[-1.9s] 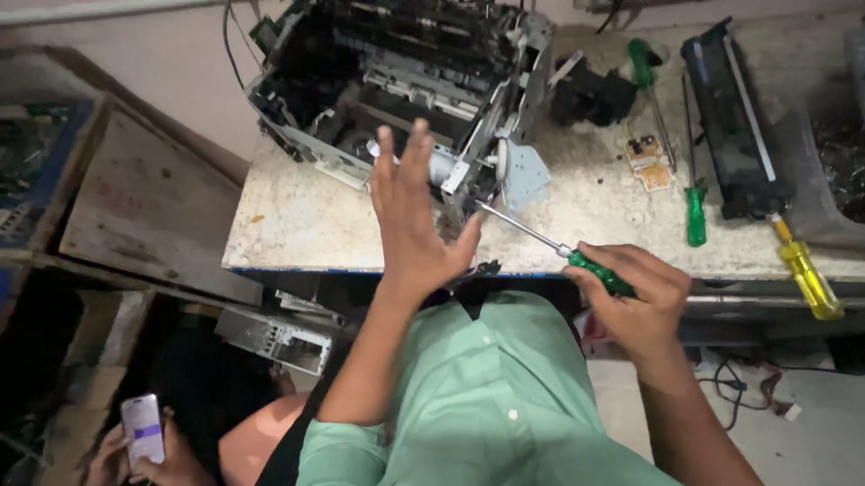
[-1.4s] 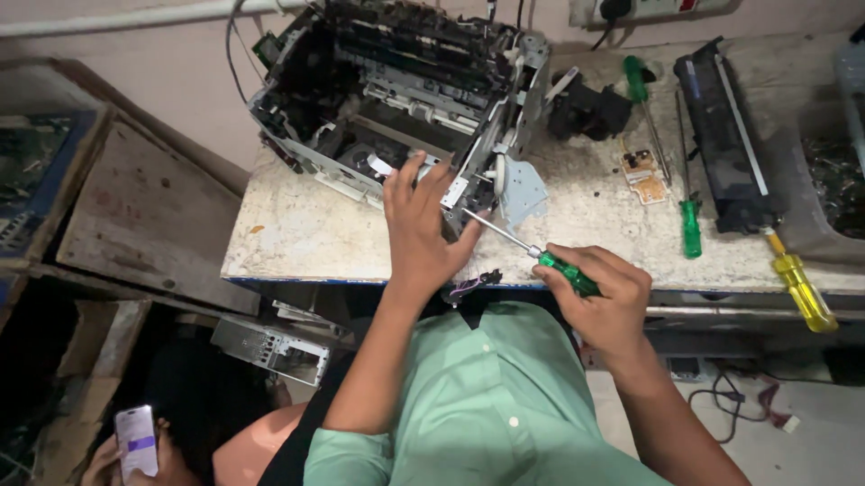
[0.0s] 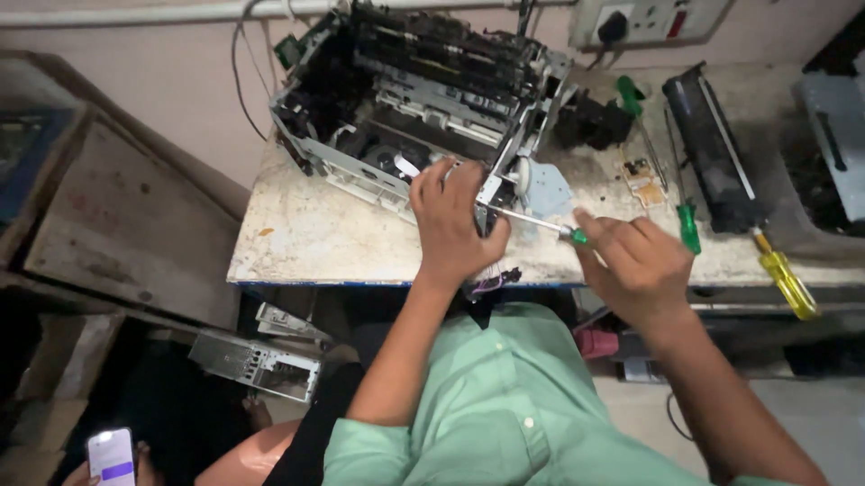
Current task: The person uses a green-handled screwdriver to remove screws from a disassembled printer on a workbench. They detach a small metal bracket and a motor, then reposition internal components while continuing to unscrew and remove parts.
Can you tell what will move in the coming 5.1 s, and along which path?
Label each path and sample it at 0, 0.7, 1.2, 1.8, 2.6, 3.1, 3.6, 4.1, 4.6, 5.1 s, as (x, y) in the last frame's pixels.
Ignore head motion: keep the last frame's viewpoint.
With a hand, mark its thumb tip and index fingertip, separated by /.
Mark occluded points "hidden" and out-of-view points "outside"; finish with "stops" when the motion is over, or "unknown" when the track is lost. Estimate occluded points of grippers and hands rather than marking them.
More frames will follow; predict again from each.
green-handled screwdriver: (570, 234) (565, 245) (561, 254) (567, 245) (565, 247) (558, 249) (565, 248) (571, 246) (624, 217) (613, 225)
left hand: (502, 213)/(481, 168) (541, 241)/(551, 223) (525, 236)/(534, 220) (529, 231)/(540, 211) (526, 232)/(545, 211) (536, 225)/(543, 213) (512, 207)/(516, 200) (513, 207)/(516, 194) (522, 199)/(513, 190) (528, 204)/(515, 173)
right hand: (581, 236)/(578, 211) (584, 272)/(607, 239) (574, 281)/(589, 243) (592, 254)/(599, 233) (587, 259)/(602, 224) (586, 265)/(585, 241) (593, 260)/(599, 234) (597, 264)/(611, 237) (644, 230)/(660, 216) (636, 236)/(654, 220)

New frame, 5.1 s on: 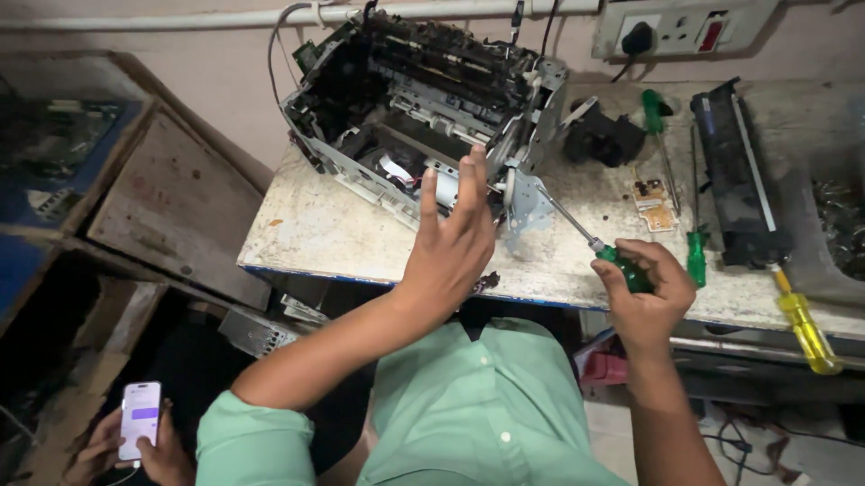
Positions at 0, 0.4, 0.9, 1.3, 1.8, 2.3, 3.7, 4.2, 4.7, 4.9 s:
green-handled screwdriver: (597, 246) (612, 241) (594, 208) (593, 209) (576, 216) stops
small silver cylindrical motor: (443, 188) (443, 188) (443, 188) (443, 188) (434, 186) (398, 173) (369, 214) (375, 217) (380, 224) (398, 239)
left hand: (473, 216)/(462, 185) (468, 215)/(457, 200) (399, 188)/(382, 171) (416, 204)/(404, 165) (412, 205)/(442, 170) (380, 196)/(394, 160) (345, 226)/(333, 194) (358, 226)/(347, 194) (368, 239)/(359, 205) (384, 252)/(381, 217)
right hand: (600, 259)/(620, 245) (609, 253)/(635, 240) (582, 235)/(598, 205) (564, 225)/(600, 192) (554, 235)/(583, 210) (545, 234)/(568, 217) unknown

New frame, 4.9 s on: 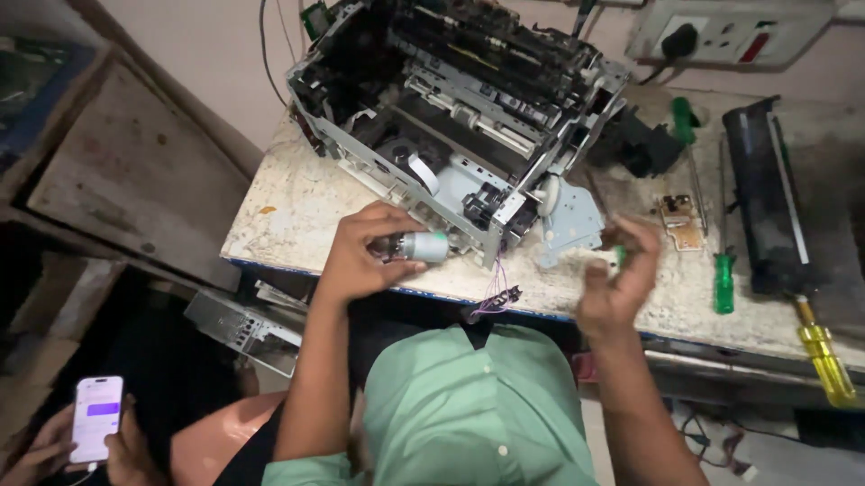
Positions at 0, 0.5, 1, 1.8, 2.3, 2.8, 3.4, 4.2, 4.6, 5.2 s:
flat gray metal bracket: (573, 219) (573, 222) (573, 220) (556, 220) (551, 207) (542, 193) (527, 197) (540, 183) (553, 178) (557, 178)
disassembled printer chassis: (457, 108) (457, 108) (457, 108) (451, 111) (453, 108) (441, 103) (434, 98) (437, 89) (448, 85) (456, 84)
left hand: (420, 270)/(419, 229) (418, 264)/(413, 230) (514, 250)/(515, 204) (499, 263)/(494, 246) (503, 261)/(489, 250) (508, 252)/(493, 232) (514, 230)/(496, 180) (519, 215)/(518, 197) (551, 210)/(546, 201) (498, 222)/(470, 175)
right hand: (600, 262)/(626, 215) (569, 261)/(608, 203) (582, 258)/(618, 202) (555, 252)/(552, 248) (527, 244)/(543, 219) (517, 239)/(536, 203) (572, 193)/(547, 170) (564, 179)/(547, 159) (577, 180)/(561, 158) (517, 246)/(559, 173)

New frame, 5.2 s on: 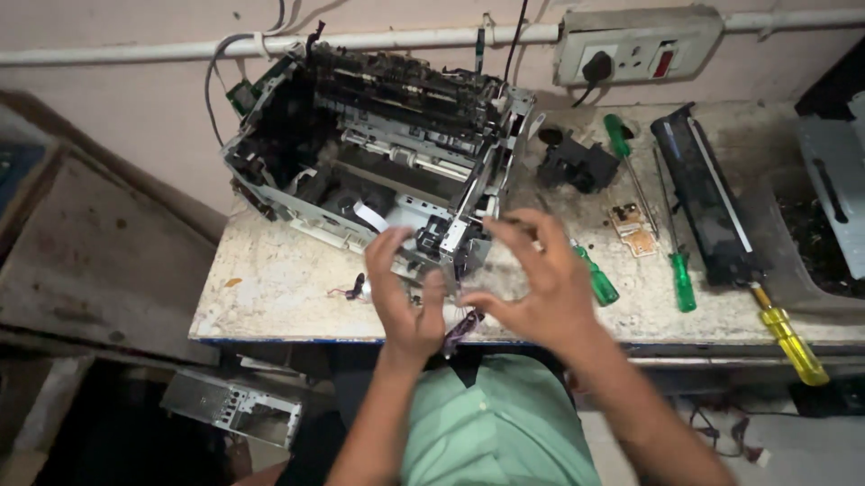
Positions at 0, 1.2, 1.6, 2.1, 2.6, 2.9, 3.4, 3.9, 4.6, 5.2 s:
green-handled screwdriver: (576, 248) (576, 248) (576, 248) (576, 248) (576, 248) (576, 248) (576, 248) (588, 225) (512, 135) (519, 148)
flat gray metal bracket: (491, 223) (483, 235) (468, 248) (483, 244) (489, 245) (492, 249) (498, 236) stops
disassembled printer chassis: (383, 151) (365, 156) (356, 166) (358, 166) (362, 165) (365, 172) (382, 166) (385, 154) (364, 151) (368, 150)
left hand: (445, 270)/(410, 231) (456, 262)/(440, 229) (447, 268)/(430, 233) (455, 264)/(436, 233) (459, 277)/(442, 235) (460, 279)/(446, 238) (475, 268)/(458, 233) (477, 264)/(457, 226) stops
right hand: (466, 291)/(490, 219) (477, 269)/(493, 242) (493, 245)/(474, 231) (480, 226)/(504, 209) (491, 231)/(513, 196) (496, 236)/(525, 206) (521, 224)/(564, 231) (605, 243)/(621, 220) (557, 53)/(529, 62) (534, 82)/(514, 97)

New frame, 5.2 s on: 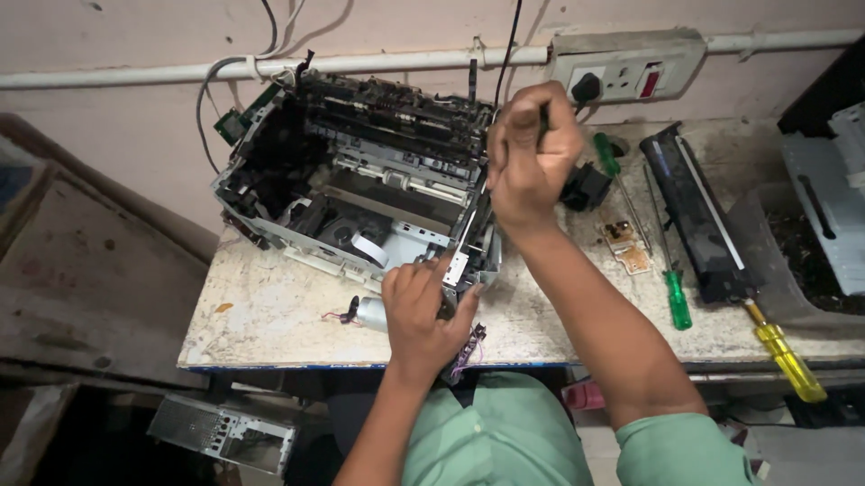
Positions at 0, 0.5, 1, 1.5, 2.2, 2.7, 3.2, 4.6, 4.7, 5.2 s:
green-handled screwdriver: (514, 175) (486, 196) (489, 190) (499, 199) (522, 177) (526, 173) (520, 175) (660, 176) (662, 158) (558, 203)
disassembled printer chassis: (362, 180) (364, 179) (363, 174) (381, 177) (386, 176) (413, 173) stops
left hand: (477, 288)/(451, 251) (474, 285)/(449, 250) (476, 286)/(450, 247) (478, 289)/(458, 252) (488, 291)/(462, 251) (489, 290)/(498, 264) (497, 266)/(500, 256) (507, 277)/(476, 238) (509, 274)/(479, 236) (511, 270)/(480, 242)
right hand: (528, 115)/(508, 127) (484, 148)/(482, 162) (490, 111)/(481, 136) (486, 138)/(486, 151) (556, 95)/(533, 111) (550, 101)/(527, 114) (531, 110)/(511, 123) (723, 112)/(699, 108) (638, 142)/(655, 128) (535, 242)/(542, 199)

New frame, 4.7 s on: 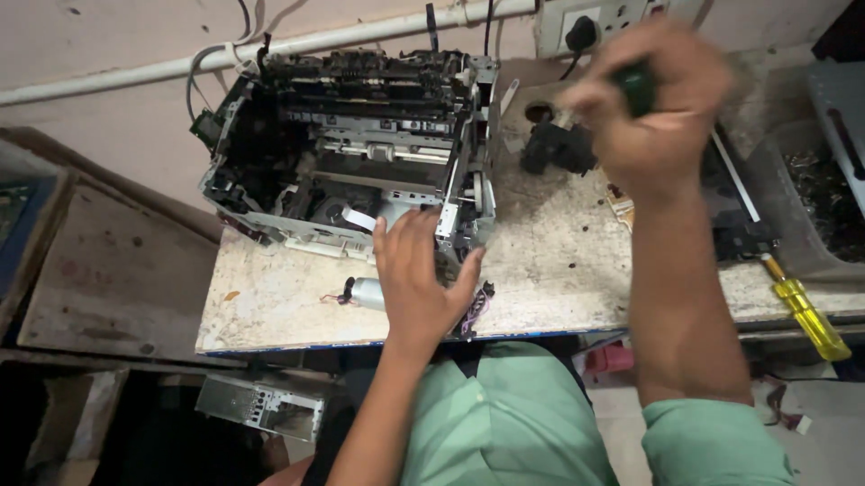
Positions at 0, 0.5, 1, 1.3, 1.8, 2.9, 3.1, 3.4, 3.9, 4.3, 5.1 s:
green-handled screwdriver: (615, 115) (533, 171) (521, 188) (525, 185) (573, 154) (571, 162) (572, 165) (575, 166) (563, 159) (540, 160) (539, 188)
flat gray metal bracket: (487, 205) (487, 205) (471, 228) stops
disassembled printer chassis: (354, 154) (362, 158) (353, 166) (342, 167) (329, 168) stops
left hand: (475, 250)/(436, 214) (477, 246)/(440, 220) (458, 253)/(429, 230) (461, 256)/(424, 233) (459, 262)/(421, 235) (456, 264)/(420, 237) (456, 272)/(420, 237) (453, 277)/(420, 237) (448, 281)/(415, 238) (435, 280)/(394, 244) (418, 281)/(401, 254)
right hand: (564, 103)/(592, 83) (501, 215)/(506, 168) (483, 234)/(476, 187) (482, 234)/(477, 183) (517, 145)/(541, 129) (538, 104)/(546, 110) (537, 102)/(545, 109) (543, 101)/(547, 104) (538, 97)/(545, 103) (510, 112)/(523, 100) (506, 180)/(514, 125)

